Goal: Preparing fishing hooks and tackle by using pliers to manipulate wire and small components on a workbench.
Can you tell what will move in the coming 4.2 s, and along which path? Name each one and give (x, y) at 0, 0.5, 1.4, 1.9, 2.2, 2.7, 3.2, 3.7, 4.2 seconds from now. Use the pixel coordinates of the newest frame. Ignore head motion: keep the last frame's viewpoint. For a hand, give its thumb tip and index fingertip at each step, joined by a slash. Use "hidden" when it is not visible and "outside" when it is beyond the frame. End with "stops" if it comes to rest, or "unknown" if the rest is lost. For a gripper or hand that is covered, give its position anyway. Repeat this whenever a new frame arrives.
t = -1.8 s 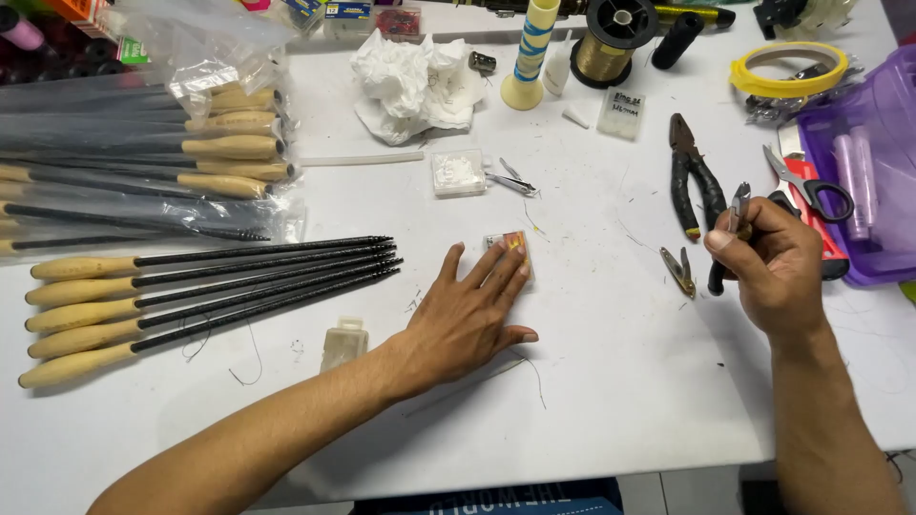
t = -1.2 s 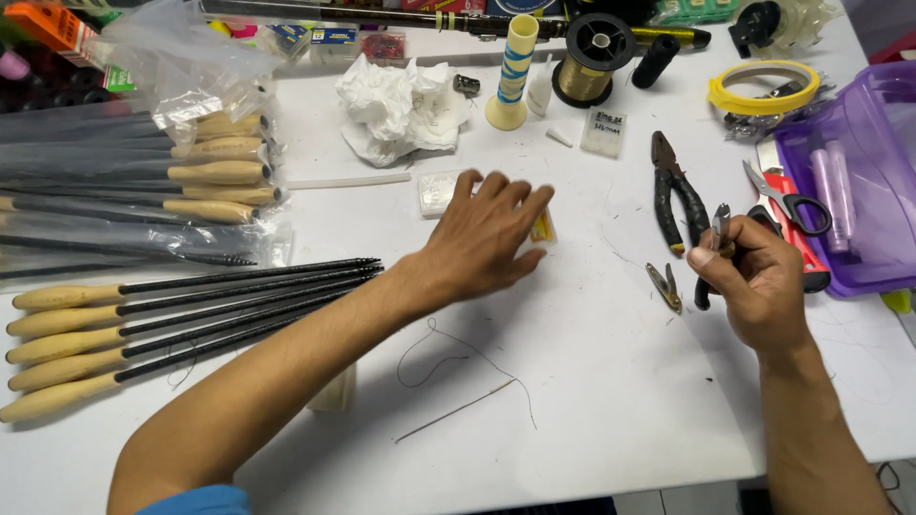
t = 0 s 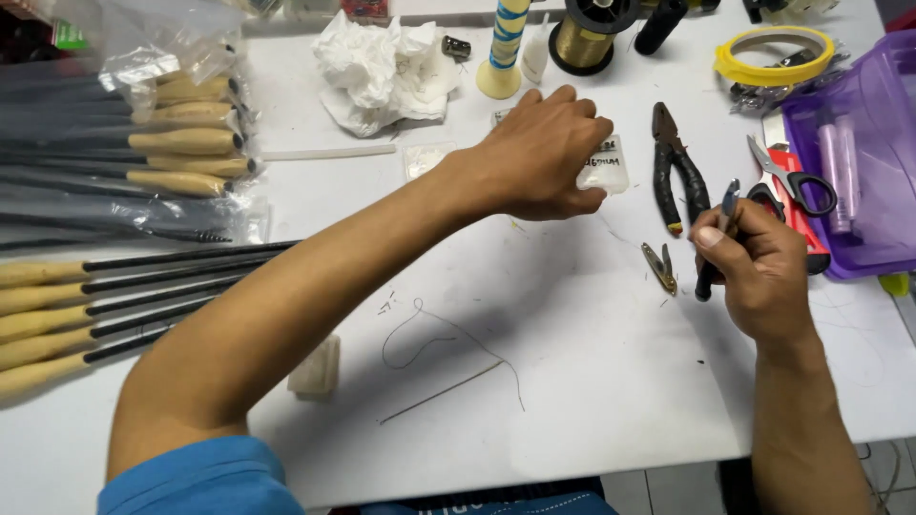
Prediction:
small cutting pliers with black and yellow handles: (724, 222) (542, 316) (538, 339) (538, 339) (538, 339) (538, 339) (538, 339) (538, 339) (523, 321)
clear hinged box with handwritten label: (604, 163) (411, 300) (434, 310) (423, 313) (417, 326) (410, 327) (412, 327) (400, 334) (371, 330)
left hand: (601, 195)/(576, 165) (415, 321)/(414, 264) (453, 322)/(464, 250) (454, 318)/(468, 246) (450, 318)/(461, 248) (447, 322)/(435, 216) (446, 320)/(453, 245) (447, 314)/(450, 253) (381, 274)/(388, 244)
right hand: (705, 229)/(700, 246) (547, 305)/(550, 284) (476, 312)/(454, 281) (467, 317)/(450, 293) (472, 318)/(449, 292) (469, 228)/(465, 214) (467, 227)/(466, 227) (486, 225)/(485, 221) (559, 329)/(563, 274)

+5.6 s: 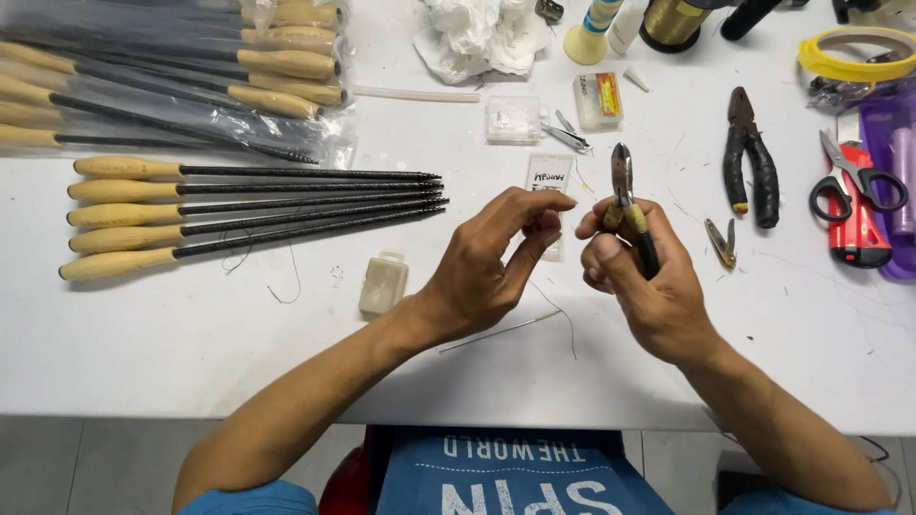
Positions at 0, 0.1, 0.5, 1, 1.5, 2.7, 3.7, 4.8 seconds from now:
small cutting pliers with black and yellow handles: (625, 212) (614, 210) (615, 189) (625, 197) (621, 231) (588, 270) stops
left hand: (554, 230)/(573, 197) (560, 232)/(579, 196) (563, 241)/(577, 209) (566, 254)/(562, 216) (537, 250)/(530, 223) (548, 272)/(525, 253) (543, 272)/(519, 254) (547, 275)/(516, 252)
right hand: (605, 240)/(596, 208) (588, 245)/(584, 207) (577, 240)/(577, 207) (580, 251)/(580, 215) (585, 269)/(572, 257) (553, 294)/(526, 283) (555, 292)/(528, 274) (551, 291)/(529, 287)

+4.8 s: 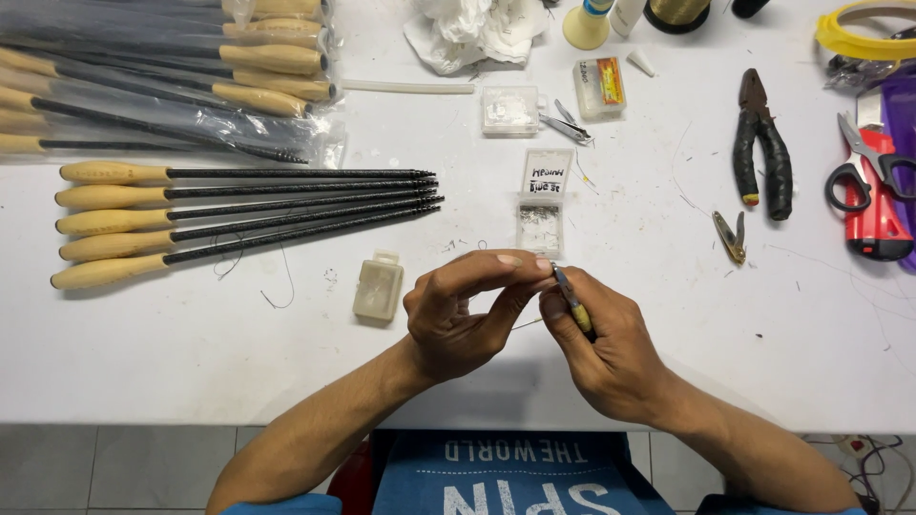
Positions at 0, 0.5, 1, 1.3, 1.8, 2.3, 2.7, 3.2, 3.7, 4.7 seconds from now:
small cutting pliers with black and yellow handles: (575, 308) (583, 307) (582, 308) (582, 308) (573, 304) (574, 305) (579, 303) (557, 284) (556, 281) (566, 255)
left hand: (542, 285)/(506, 265) (548, 289)/(519, 266) (543, 287)/(516, 265) (542, 287)/(518, 265) (541, 283)/(518, 264) (540, 281)/(519, 265) (548, 279)/(510, 222) (544, 242)/(553, 235) (547, 237)/(551, 233) (558, 213)/(547, 211)
right hand: (547, 299)/(524, 294) (557, 292)/(538, 309) (552, 290)/(537, 312) (549, 290)/(540, 314) (548, 294)/(527, 307) (547, 294)/(527, 312) (534, 281)/(536, 316) (523, 283)/(536, 323) (512, 287)/(534, 315) (532, 257)/(537, 275)

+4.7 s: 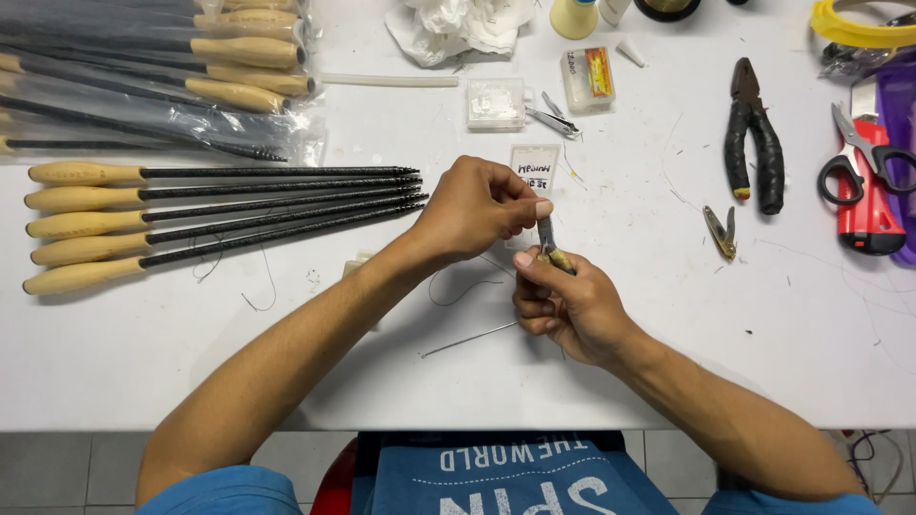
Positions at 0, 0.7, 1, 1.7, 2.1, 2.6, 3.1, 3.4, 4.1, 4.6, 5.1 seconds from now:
small cutting pliers with black and yellow handles: (551, 253) (538, 262) (539, 261) (543, 260) (547, 256) (553, 251) (553, 251) (554, 251) (573, 249) (575, 248) (568, 253)
left hand: (544, 209)/(533, 207) (497, 158)/(498, 169) (456, 142)/(458, 153) (444, 156)/(451, 155) (452, 166)/(455, 168) (430, 215)/(447, 207) (438, 234)/(445, 229) (439, 234)/(454, 227) (524, 246)/(543, 224) (534, 255)/(548, 226) (528, 262)/(536, 233)
right hand: (516, 256)/(522, 273) (531, 272)/(482, 258) (534, 269)/(485, 260) (539, 270)/(491, 263) (541, 270)/(493, 259) (542, 267)/(505, 250) (541, 267)/(506, 255) (541, 267)/(508, 253) (533, 254)/(518, 249) (545, 253)/(528, 257) (540, 260)/(526, 268)

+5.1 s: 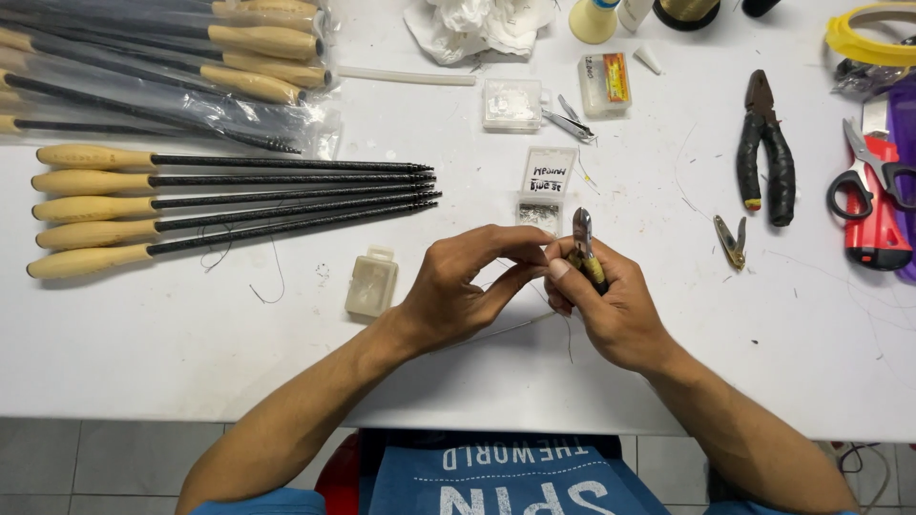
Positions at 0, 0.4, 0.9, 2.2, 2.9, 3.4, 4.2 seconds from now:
small cutting pliers with black and yellow handles: (584, 257) (570, 284) (560, 297) (566, 297) (573, 300) stops
left hand: (547, 265)/(558, 236) (535, 261)/(532, 235) (535, 269)/(532, 250) (533, 269)/(523, 233) stops
right hand: (556, 263)/(540, 270) (545, 282)/(518, 279) (538, 294)/(508, 295) (547, 292)/(518, 295) (553, 291)/(532, 299) (549, 291)/(525, 297) (548, 283)/(536, 309)

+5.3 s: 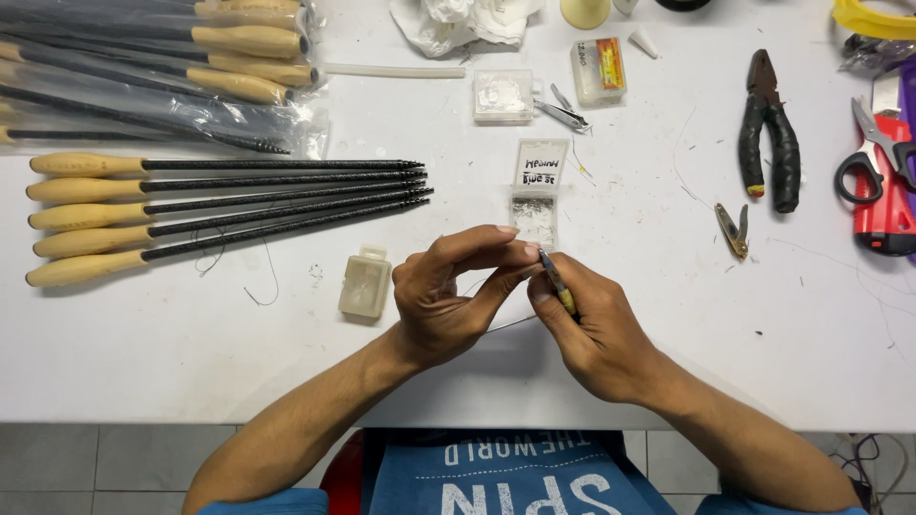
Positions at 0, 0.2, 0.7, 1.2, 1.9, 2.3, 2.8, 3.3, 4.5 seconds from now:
small cutting pliers with black and yellow handles: (563, 292) (563, 292) (571, 297) (572, 296) (559, 284) (561, 273) (563, 263) (559, 250) (554, 257)
left hand: (529, 265)/(510, 230) (529, 267)/(510, 232) (533, 271)/(506, 230) (535, 267)/(514, 227) (545, 239)/(551, 231) (548, 222)/(549, 218) (551, 213)/(548, 211) (548, 208)/(535, 211) (461, 155)/(464, 157)
right hand: (543, 281)/(521, 294) (544, 281)/(522, 294) (539, 278)/(532, 309) (534, 275)/(533, 309) (512, 291)/(531, 319) (510, 284)/(541, 305) (515, 274)/(547, 294) (518, 256)/(539, 275) (546, 281)/(500, 254)

